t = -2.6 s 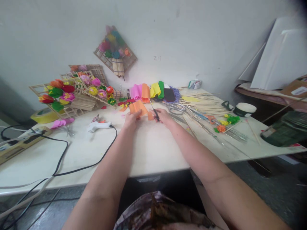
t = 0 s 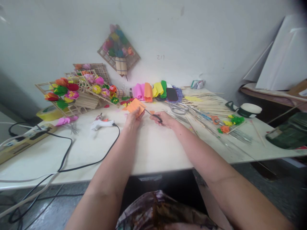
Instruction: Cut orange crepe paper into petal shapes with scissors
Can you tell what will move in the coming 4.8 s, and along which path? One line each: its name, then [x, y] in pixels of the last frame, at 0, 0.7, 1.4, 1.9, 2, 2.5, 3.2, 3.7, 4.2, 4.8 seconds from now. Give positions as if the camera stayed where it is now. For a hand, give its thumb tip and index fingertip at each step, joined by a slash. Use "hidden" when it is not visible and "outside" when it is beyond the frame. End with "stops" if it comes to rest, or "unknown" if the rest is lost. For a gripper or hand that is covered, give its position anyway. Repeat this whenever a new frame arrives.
folded orange crepe paper: [136, 106] [137, 107] [137, 107] [138, 109] [138, 109] [140, 109] stops

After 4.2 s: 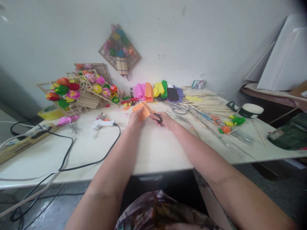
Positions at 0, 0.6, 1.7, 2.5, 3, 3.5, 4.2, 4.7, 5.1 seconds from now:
black-handled scissors: [153, 115] [153, 115] [154, 114] [154, 115] [154, 113] [154, 114] [155, 113] [157, 112] [156, 109]
left hand: [143, 107]/[142, 106] [143, 107]/[141, 106] [144, 108]/[143, 107] [144, 108]/[142, 107] [146, 108]/[144, 108] [147, 109]/[145, 108] [147, 109]/[145, 109] [146, 108]/[144, 108] [149, 109]/[147, 108]
right hand: [150, 115]/[151, 118] [149, 115]/[152, 119] [149, 114]/[151, 118] [149, 117]/[150, 107] [150, 114]/[148, 110] [150, 115]/[152, 113] [150, 114]/[152, 113] [152, 112]/[154, 112] [150, 114]/[154, 109]

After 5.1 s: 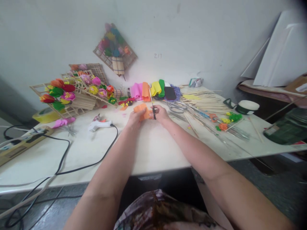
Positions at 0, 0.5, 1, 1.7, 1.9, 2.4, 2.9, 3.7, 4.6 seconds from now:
black-handled scissors: [153, 109] [156, 107] [155, 111] [155, 114] [156, 115] [155, 115] [155, 115] [153, 114] [152, 115]
folded orange crepe paper: [141, 111] [143, 109] [139, 107] [132, 106] [131, 106] [132, 107] [132, 107] [135, 108] [135, 109]
left hand: [146, 109]/[144, 108] [147, 111]/[144, 108] [142, 108]/[139, 107] [136, 108]/[134, 106] [135, 108]/[133, 106] [136, 108]/[134, 106] [136, 108]/[133, 106] [139, 109]/[138, 106] [139, 108]/[137, 106]
right hand: [147, 113]/[151, 108] [150, 110]/[154, 106] [150, 110]/[153, 111] [153, 113]/[154, 117] [154, 115]/[156, 119] [153, 117]/[155, 120] [153, 117]/[153, 120] [151, 116]/[151, 119] [150, 116]/[151, 120]

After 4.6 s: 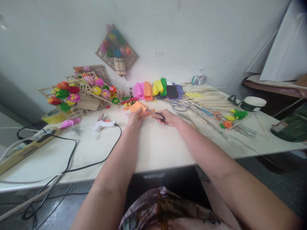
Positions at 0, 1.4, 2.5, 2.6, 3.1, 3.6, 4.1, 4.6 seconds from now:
folded orange crepe paper: [137, 108] [139, 109] [141, 111] stops
right hand: [152, 115]/[154, 119] [152, 115]/[153, 118] [151, 116]/[153, 118] [151, 115]/[152, 117] [151, 117]/[150, 113] [150, 114]/[153, 118] stops

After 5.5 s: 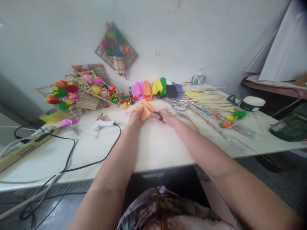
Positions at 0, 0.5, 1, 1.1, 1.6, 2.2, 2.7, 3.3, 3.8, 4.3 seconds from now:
folded orange crepe paper: [143, 112] [143, 112] [144, 112] [144, 112] [144, 111] [143, 108] [140, 104] stops

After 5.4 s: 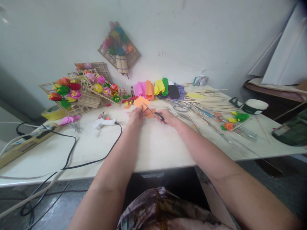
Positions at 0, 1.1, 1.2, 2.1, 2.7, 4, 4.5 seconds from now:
folded orange crepe paper: [141, 103] [144, 104] [144, 104] [144, 106] [145, 107] [146, 109] [145, 110]

